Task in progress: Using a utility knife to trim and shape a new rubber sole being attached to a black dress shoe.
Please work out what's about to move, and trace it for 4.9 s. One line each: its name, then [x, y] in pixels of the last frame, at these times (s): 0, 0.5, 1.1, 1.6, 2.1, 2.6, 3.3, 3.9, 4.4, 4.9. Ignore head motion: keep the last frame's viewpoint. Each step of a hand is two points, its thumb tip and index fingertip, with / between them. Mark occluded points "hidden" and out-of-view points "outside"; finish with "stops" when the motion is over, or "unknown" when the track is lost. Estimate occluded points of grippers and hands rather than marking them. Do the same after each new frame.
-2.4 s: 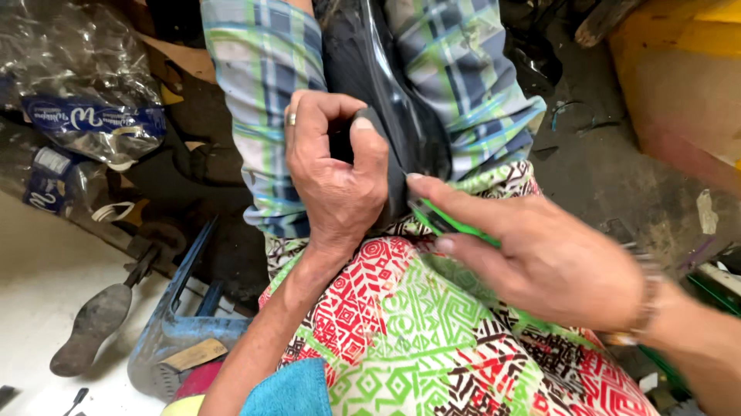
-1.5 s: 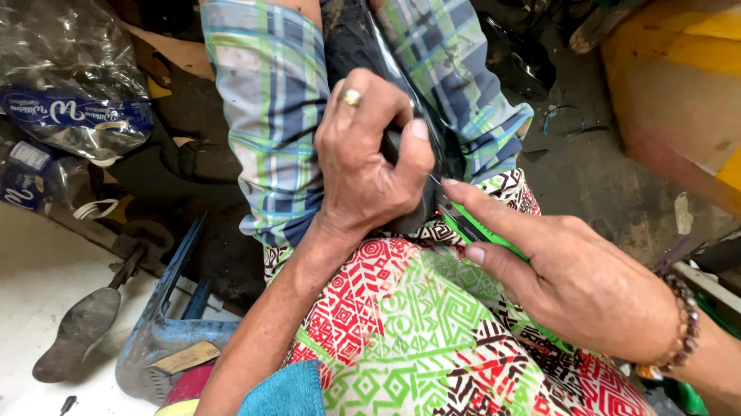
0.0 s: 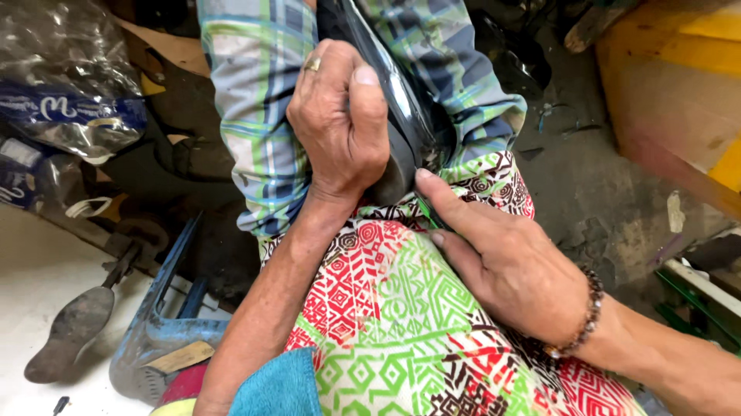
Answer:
black dress shoe: [394, 92] [392, 93] [402, 92] [396, 91] [407, 91] [390, 104] [379, 103] [376, 100] [379, 115] [376, 113]
green utility knife: [435, 220] [448, 239] [478, 255] [438, 228] [470, 222] [476, 244] [476, 251] [436, 226] [452, 242] [465, 273]
left hand: [359, 71]/[360, 94] [355, 66]/[355, 91] [354, 68]/[358, 89] [342, 59]/[351, 82] [363, 55]/[361, 83] [384, 156]/[335, 108] [391, 148]/[349, 119] [387, 149]/[354, 115] [391, 162]/[346, 121] [385, 164]/[343, 121]
right hand: [440, 243]/[425, 177] [453, 262]/[435, 194] [466, 274]/[445, 206] [442, 250]/[423, 186] [449, 239]/[426, 169] [471, 272]/[458, 199] [478, 274]/[443, 208] [445, 256]/[426, 185] [470, 268]/[430, 199] [498, 319]/[459, 239]

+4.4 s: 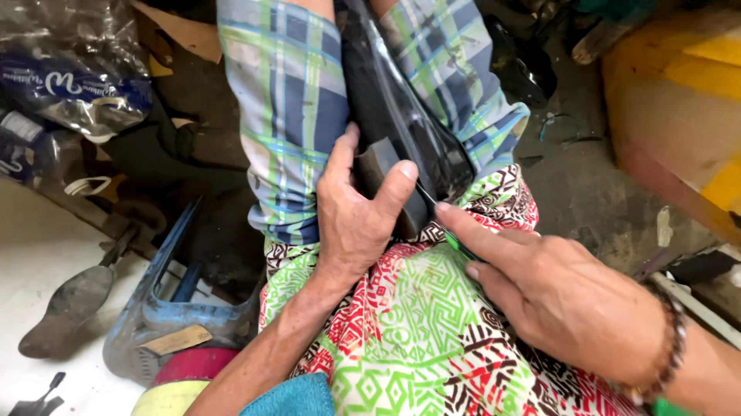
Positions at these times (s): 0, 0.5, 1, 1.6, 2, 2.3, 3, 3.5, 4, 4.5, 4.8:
black dress shoe: [396, 121] [392, 119] [393, 117] [387, 109] [385, 113] [388, 112] [383, 109] [386, 105] [405, 75] [400, 57] [403, 62]
green utility knife: [459, 248] [467, 278] [485, 267] [458, 228] [470, 254] [477, 286] [455, 243] [460, 270] [456, 224] [426, 184] [421, 174]
left hand: [406, 169]/[361, 124] [400, 170]/[358, 123] [395, 169]/[355, 122] [392, 165]/[350, 119] [391, 165]/[350, 118] [388, 166]/[351, 118] [384, 161]/[349, 115] [385, 150]/[348, 108] [375, 73]/[385, 75] [360, 48]/[379, 77] [358, 53]/[376, 61]
right hand: [475, 275]/[440, 206] [495, 323]/[462, 244] [488, 297]/[461, 218] [467, 248]/[428, 178] [487, 282]/[440, 206] [504, 326]/[467, 245] [475, 272]/[434, 196] [477, 312]/[454, 240] [464, 267]/[454, 197] [430, 211]/[426, 146] [430, 201]/[426, 132]

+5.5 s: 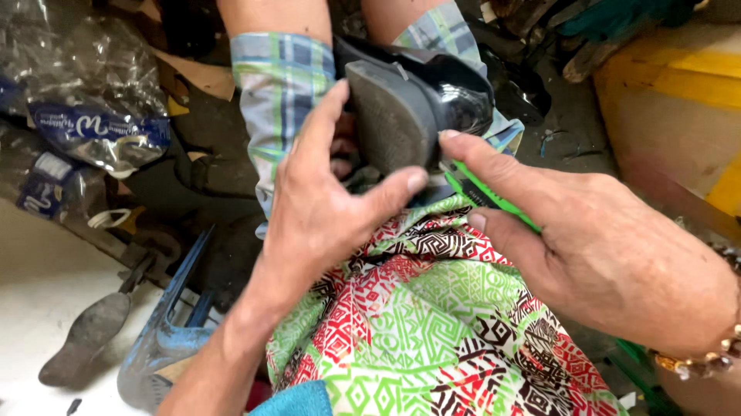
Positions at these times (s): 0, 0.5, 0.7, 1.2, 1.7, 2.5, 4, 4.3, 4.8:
black dress shoe: [415, 102] [433, 112] [428, 115] [422, 105] [408, 92] [418, 100] [402, 73] stops
green utility knife: [492, 199] [539, 227] [572, 261] [514, 233] [477, 192] [526, 240] [447, 186] [473, 223] [448, 197]
left hand: [413, 168]/[340, 80] [468, 184]/[383, 76] [466, 188]/[375, 68] [446, 167]/[378, 89] [437, 149]/[357, 79] [459, 145]/[366, 91] [432, 94]/[349, 84] [435, 106]/[354, 79] [427, 92]/[348, 85]
right hand: [484, 226]/[448, 135] [521, 238]/[510, 151] [554, 268]/[530, 182] [504, 255]/[493, 173] [462, 210]/[453, 125] [510, 263]/[492, 176] [433, 199]/[442, 112] [454, 244]/[456, 160] [433, 215]/[441, 132]

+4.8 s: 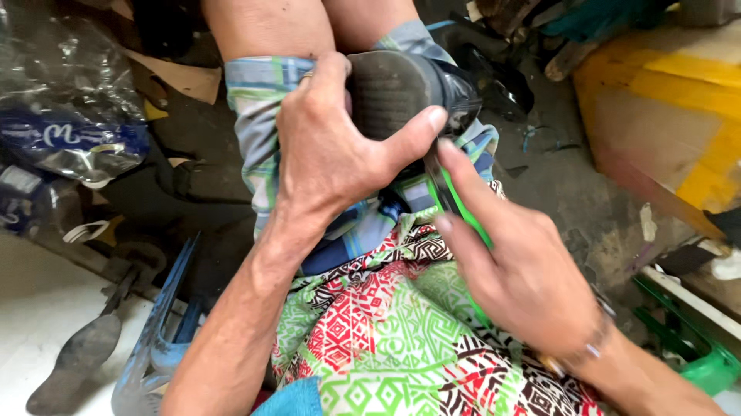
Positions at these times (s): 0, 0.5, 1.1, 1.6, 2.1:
black dress shoe: [411, 90] [411, 81] [512, 88] [499, 99] [422, 96]
green utility knife: [456, 208] [433, 196] [602, 196] [685, 115] [589, 78]
left hand: [435, 108]/[356, 99] [417, 99]/[351, 109] [575, 81]/[488, 24] [499, 58]/[467, 41] [402, 217]/[407, 184]
right hand: [442, 225]/[448, 145] [423, 211]/[431, 130] [598, 179]/[598, 90] [630, 85]/[634, 98] [519, 72]/[426, 4]

